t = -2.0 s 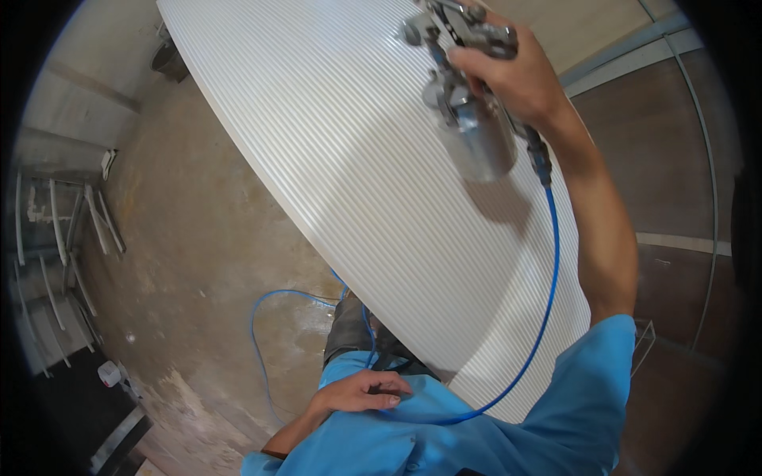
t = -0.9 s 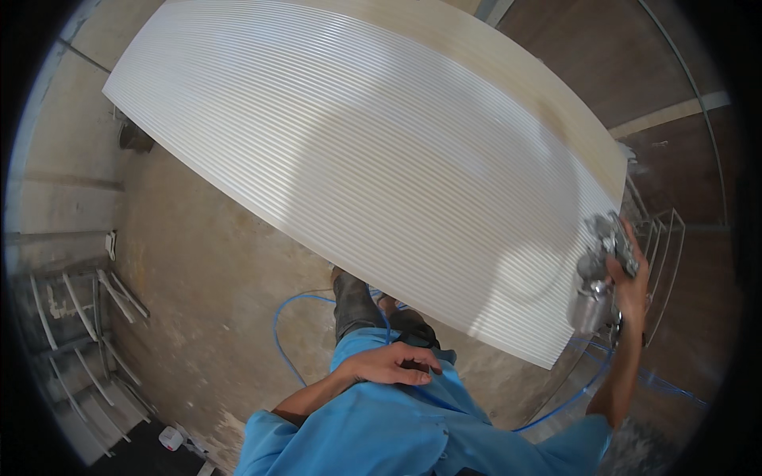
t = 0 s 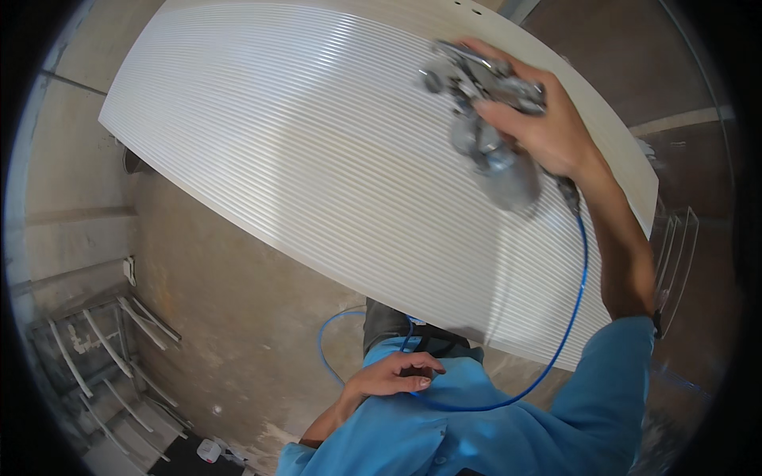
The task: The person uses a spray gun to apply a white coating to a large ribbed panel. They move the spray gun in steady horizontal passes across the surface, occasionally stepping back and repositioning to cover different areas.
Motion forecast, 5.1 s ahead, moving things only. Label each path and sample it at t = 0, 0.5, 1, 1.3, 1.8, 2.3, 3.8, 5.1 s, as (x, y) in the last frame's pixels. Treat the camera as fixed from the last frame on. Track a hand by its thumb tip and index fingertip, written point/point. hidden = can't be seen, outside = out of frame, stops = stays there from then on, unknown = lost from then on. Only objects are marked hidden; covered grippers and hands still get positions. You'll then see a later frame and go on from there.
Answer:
silver spray gun with cup: (486, 119) (631, 267) (654, 319) (651, 308) (639, 321) (644, 346) (625, 347) (615, 345)
blue air hose: (548, 367) (590, 395) (610, 415) (602, 425) (583, 427) (583, 435) (568, 433) (550, 439)
left hand: (429, 384)/(443, 372) (494, 382)/(496, 376) (525, 399)/(524, 392) (511, 413)/(509, 402) (494, 405)/(495, 397) (502, 406)/(504, 399) (494, 406)/(490, 396) (470, 409)/(473, 399)
right hand: (487, 110)/(462, 49) (636, 261)/(643, 230) (659, 315)/(671, 294) (659, 314)/(672, 280) (646, 321)/(663, 298) (651, 343)/(667, 327) (628, 357)/(644, 339) (618, 354)/(636, 335)

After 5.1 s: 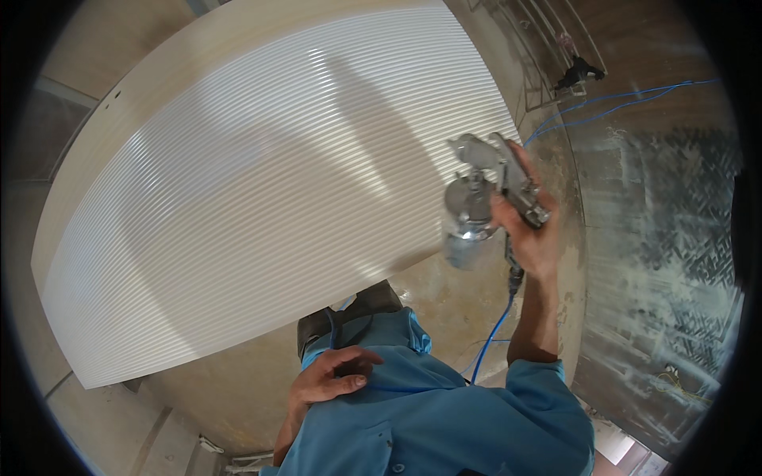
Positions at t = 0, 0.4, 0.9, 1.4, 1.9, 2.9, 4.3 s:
silver spray gun with cup: (482, 190) (300, 311) (514, 187) (467, 223) (220, 347) (461, 214) (214, 293)
blue air hose: (480, 361) (418, 407) (485, 360) (451, 385) (347, 449) (395, 416) (241, 433)
left hand: (368, 383)/(380, 362) (322, 410)/(335, 390) (364, 385)/(374, 366) (347, 402)/(357, 380) (270, 439)/(281, 418) (289, 412)/(302, 393) (203, 411)/(214, 400)
right hand: (494, 197)/(506, 150) (316, 323)/(296, 264) (519, 182)/(537, 140) (479, 231)/(498, 185) (237, 355)/(207, 303) (468, 210)/(489, 155) (215, 293)/(203, 251)

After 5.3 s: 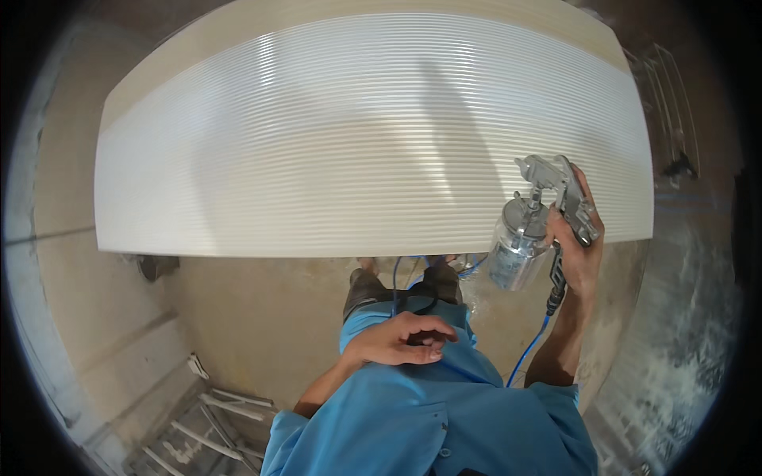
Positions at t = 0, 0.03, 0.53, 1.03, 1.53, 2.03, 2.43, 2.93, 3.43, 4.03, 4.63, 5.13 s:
silver spray gun with cup: (538, 212) (524, 208) (441, 219) (529, 213) (576, 233) (551, 228) (469, 206) (514, 226) (633, 264) (667, 268) (602, 242) (565, 249)
blue air hose: (519, 363) (509, 365) (532, 392) (490, 385) (498, 330) (486, 333) (430, 317) (505, 335) (594, 343) (636, 319) (598, 316) (574, 325)
left hand: (436, 360)/(450, 341) (427, 361)/(443, 342) (440, 385)/(456, 360) (394, 356)/(412, 340) (409, 310)/(414, 299) (407, 280)/(404, 277) (402, 278)/(401, 278) (461, 299)/(457, 299) (537, 303)/(529, 301) (594, 295)/(587, 291) (553, 296)/(546, 295) (527, 302)/(521, 299)
right hand: (549, 208)/(566, 165) (535, 205)/(551, 157) (458, 228)/(451, 148) (537, 215)/(557, 169) (587, 227)/(608, 208) (559, 229)/(579, 210) (475, 208)/(492, 179) (521, 228)/(525, 189) (636, 265)/(646, 248) (671, 265)/(680, 257) (607, 246)/(612, 224) (570, 250)/(574, 219)

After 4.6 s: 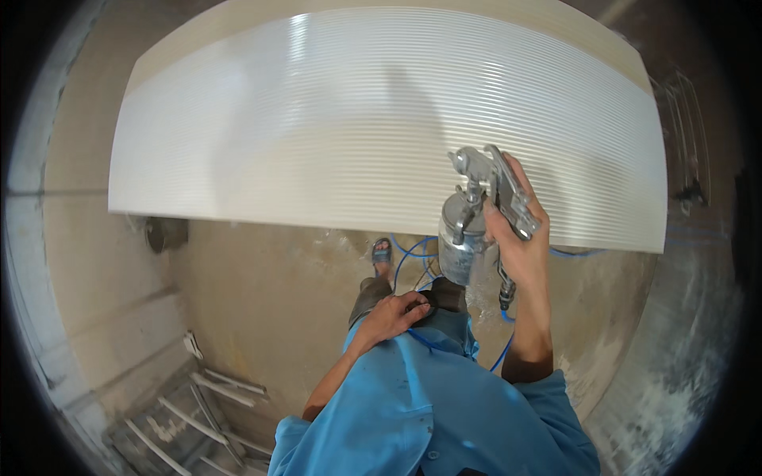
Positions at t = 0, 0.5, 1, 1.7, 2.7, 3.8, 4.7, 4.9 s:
silver spray gun with cup: (479, 205) (319, 217) (584, 239) (590, 253) (609, 236) (610, 233) (583, 250) (603, 247)
blue air hose: (500, 357) (418, 371) (515, 370) (509, 349) (544, 333) (567, 307) (529, 340) (542, 333)
left hand: (428, 309)/(426, 305) (380, 314)/(382, 309) (430, 310)/(427, 300) (439, 310)/(438, 301) (459, 299)/(457, 291) (485, 284)/(480, 280) (446, 305)/(444, 299) (455, 305)/(454, 299)
right hand: (492, 211)/(504, 164) (324, 218)/(328, 155) (590, 234)/(610, 203) (602, 247)/(618, 230) (616, 224)/(629, 208) (612, 238)/(625, 222) (587, 253)/(602, 236) (610, 244)/(624, 229)

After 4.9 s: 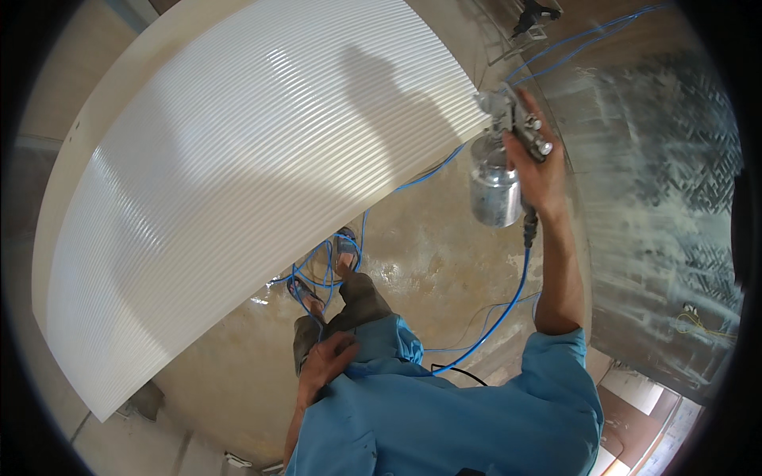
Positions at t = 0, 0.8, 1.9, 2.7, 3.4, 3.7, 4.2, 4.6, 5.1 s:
silver spray gun with cup: (501, 149) (290, 342) (460, 228) (280, 354) (398, 266) (256, 378) (349, 323) (415, 279) (273, 387)
blue air hose: (482, 339) (406, 415) (453, 392) (368, 440) (409, 414) (353, 444) (372, 439) (399, 422) (348, 454)
left hand: (356, 351)/(352, 341) (322, 384)/(318, 372) (341, 384)/(337, 372) (300, 407)/(298, 394) (314, 397)/(311, 386) (291, 410)/(289, 398) (294, 410)/(293, 399) (304, 403)/(302, 391) (281, 417)/(279, 406)
right hand: (511, 136)/(518, 96) (305, 350)/(279, 293) (481, 219)/(492, 162) (288, 359)/(270, 313) (406, 266)/(414, 211) (264, 384)/(245, 342) (349, 319)/(354, 274) (417, 269)/(436, 221) (279, 395)/(273, 352)

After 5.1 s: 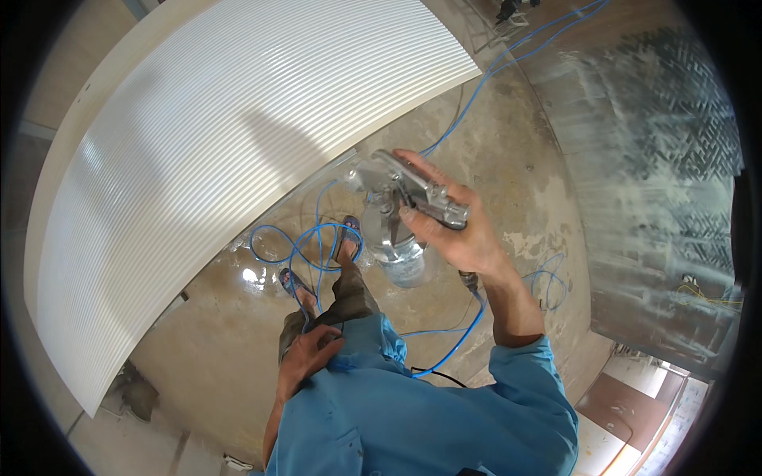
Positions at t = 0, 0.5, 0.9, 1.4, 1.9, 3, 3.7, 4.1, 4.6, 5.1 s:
silver spray gun with cup: (396, 208) (506, 128) (488, 145) (285, 296) (474, 176) (467, 149) (212, 362) (258, 320) (367, 273) (167, 378)
blue air hose: (456, 347) (504, 291) (494, 305) (393, 386) (462, 335) (474, 302) (329, 417) (343, 414) (368, 413) (254, 449)
left hand: (341, 345)/(335, 335) (366, 319)/(359, 310) (360, 323)/(354, 313) (308, 365)/(305, 355) (341, 337)/(335, 326) (359, 326)/(352, 316) (285, 394)/(284, 384) (284, 396)/(284, 384) (289, 388)/(289, 376) (237, 412)/(238, 401)
right hand: (408, 212)/(406, 154) (511, 114)/(516, 83) (493, 140)/(495, 104) (300, 310)/(284, 248) (483, 169)/(492, 127) (490, 153)/(493, 106) (233, 376)/(199, 330) (268, 325)/(243, 283) (380, 275)/(382, 217) (178, 391)/(155, 355)

